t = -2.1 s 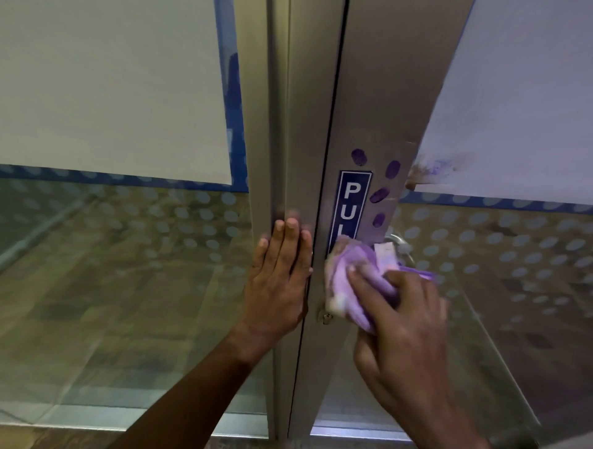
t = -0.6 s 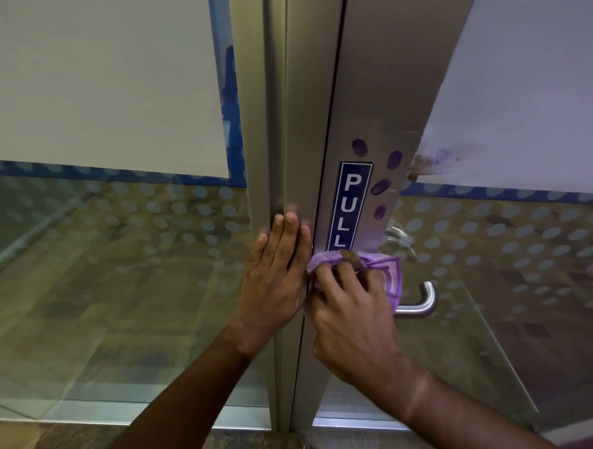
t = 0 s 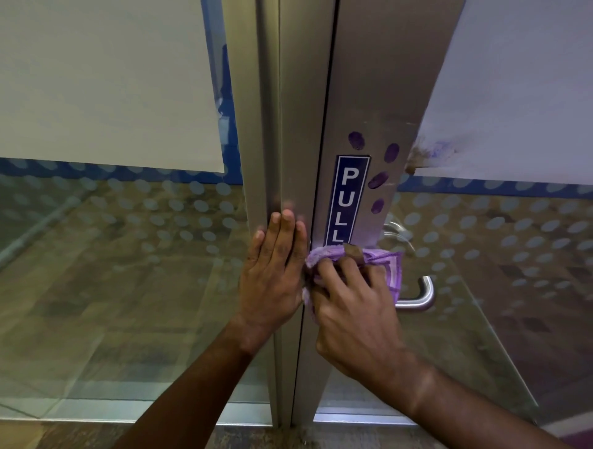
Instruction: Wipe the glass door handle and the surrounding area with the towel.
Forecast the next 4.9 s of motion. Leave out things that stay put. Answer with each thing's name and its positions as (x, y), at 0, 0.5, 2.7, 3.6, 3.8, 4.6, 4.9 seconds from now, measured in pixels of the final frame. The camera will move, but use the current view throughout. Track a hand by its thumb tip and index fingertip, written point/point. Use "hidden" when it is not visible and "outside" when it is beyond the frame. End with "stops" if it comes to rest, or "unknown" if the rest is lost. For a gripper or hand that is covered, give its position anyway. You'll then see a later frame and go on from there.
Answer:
purple towel: (356, 269) (351, 276) (365, 333) (351, 310) (354, 299) (356, 303) (315, 311)
left hand: (309, 258)/(296, 218) (302, 266)/(278, 230) (298, 260)/(277, 228) stops
right hand: (321, 299)/(321, 287) (340, 308)/(328, 275) (371, 324)/(380, 313) (341, 321)/(343, 294) (340, 311)/(347, 283) (350, 321)/(349, 290) (308, 306)/(311, 295)

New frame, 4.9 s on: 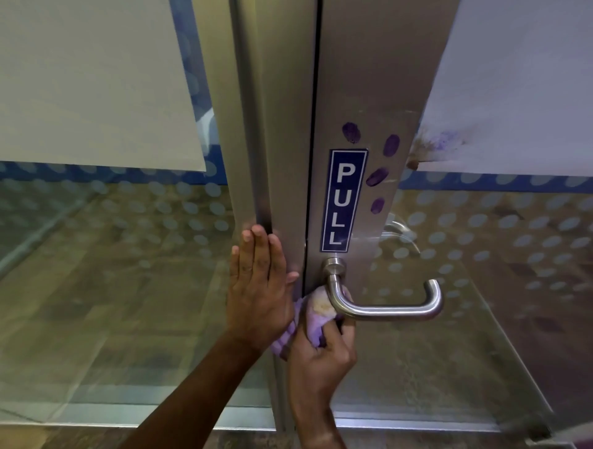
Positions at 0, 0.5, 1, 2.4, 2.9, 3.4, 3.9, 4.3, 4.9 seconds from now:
purple towel: (312, 318) (309, 313) (315, 319) (367, 356) (345, 318) (349, 365) (507, 228) (394, 144) (383, 180)
left hand: (293, 267)/(268, 232) (294, 266)/(267, 231) (294, 267)/(268, 231) (292, 267)/(268, 229) (292, 266)/(269, 229) (293, 266)/(268, 225) (297, 250)/(265, 203) (297, 248)/(269, 200) (298, 247)/(268, 198)
right hand: (306, 312)/(309, 301) (310, 313)/(305, 294) (325, 305)/(321, 300) (379, 344)/(387, 348) (338, 314)/(344, 306) (344, 352)/(342, 347) (468, 241)/(502, 195) (376, 194)/(391, 108) (353, 225)/(358, 147)

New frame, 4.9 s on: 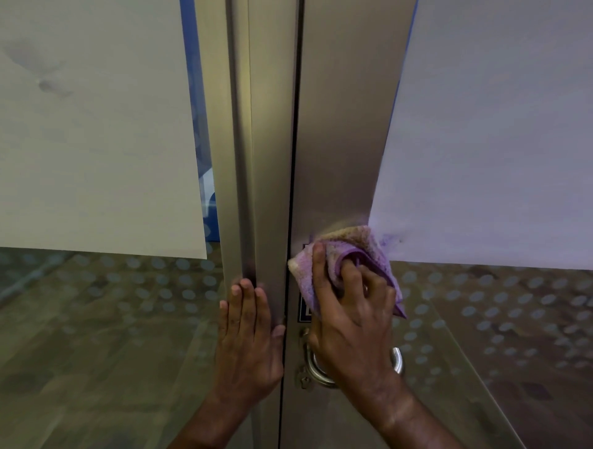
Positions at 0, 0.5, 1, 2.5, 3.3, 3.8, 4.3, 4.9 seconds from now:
purple towel: (345, 267) (345, 256) (340, 257) (341, 288) (367, 327) (337, 294) (341, 314) (339, 298)
right hand: (323, 302)/(325, 242) (347, 285)/(341, 242) (340, 274)/(330, 238) (324, 299)/(320, 268) (358, 345)/(368, 302) (313, 317)/(332, 278) (327, 325)/(336, 297) (322, 303)/(337, 283)

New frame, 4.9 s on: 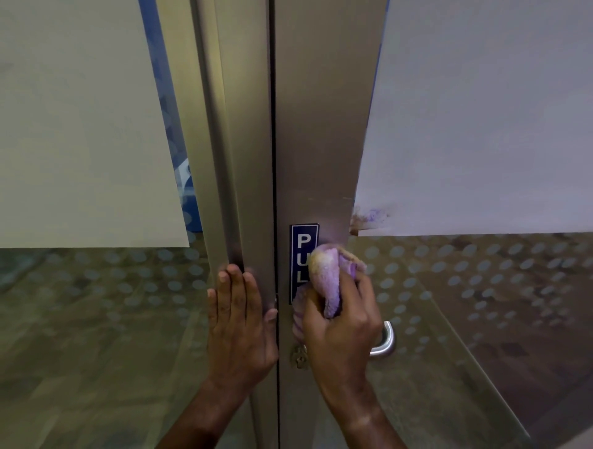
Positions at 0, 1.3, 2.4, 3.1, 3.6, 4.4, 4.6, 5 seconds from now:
purple towel: (330, 278) (327, 274) (312, 266) (333, 252) (330, 264) (322, 285) (315, 248) (377, 311)
right hand: (313, 284)/(326, 263) (316, 278)/(324, 258) (299, 268)/(298, 249) (327, 271)/(323, 234) (319, 271)/(315, 247) (303, 291)/(303, 269) (297, 251)/(298, 231) (360, 323)/(385, 289)

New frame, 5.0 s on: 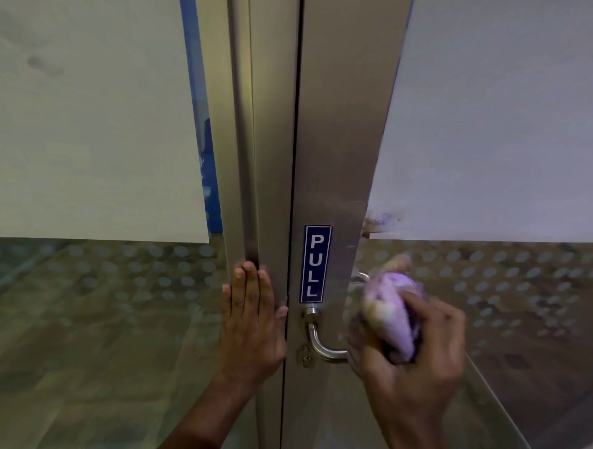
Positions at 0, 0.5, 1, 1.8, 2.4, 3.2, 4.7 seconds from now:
purple towel: (387, 310) (353, 286) (350, 276) (344, 265) (331, 292) (330, 278) (352, 298)
right hand: (370, 322)/(395, 289) (348, 315)/(356, 281) (338, 299)/(345, 271) (334, 293)/(338, 249) (307, 307)/(299, 283) (313, 303)/(295, 271) (343, 328)/(346, 299)

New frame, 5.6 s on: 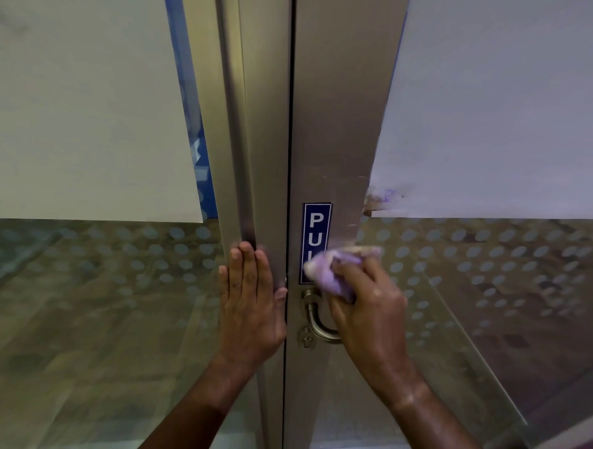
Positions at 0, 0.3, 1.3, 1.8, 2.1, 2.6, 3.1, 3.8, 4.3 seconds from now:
purple towel: (338, 269) (335, 284) (343, 277) (352, 261) (348, 257) (341, 250) (439, 273) (337, 283) (338, 231)
right hand: (326, 288)/(330, 263) (328, 306)/(326, 282) (310, 297)/(303, 290) (318, 276)/(318, 261) unknown

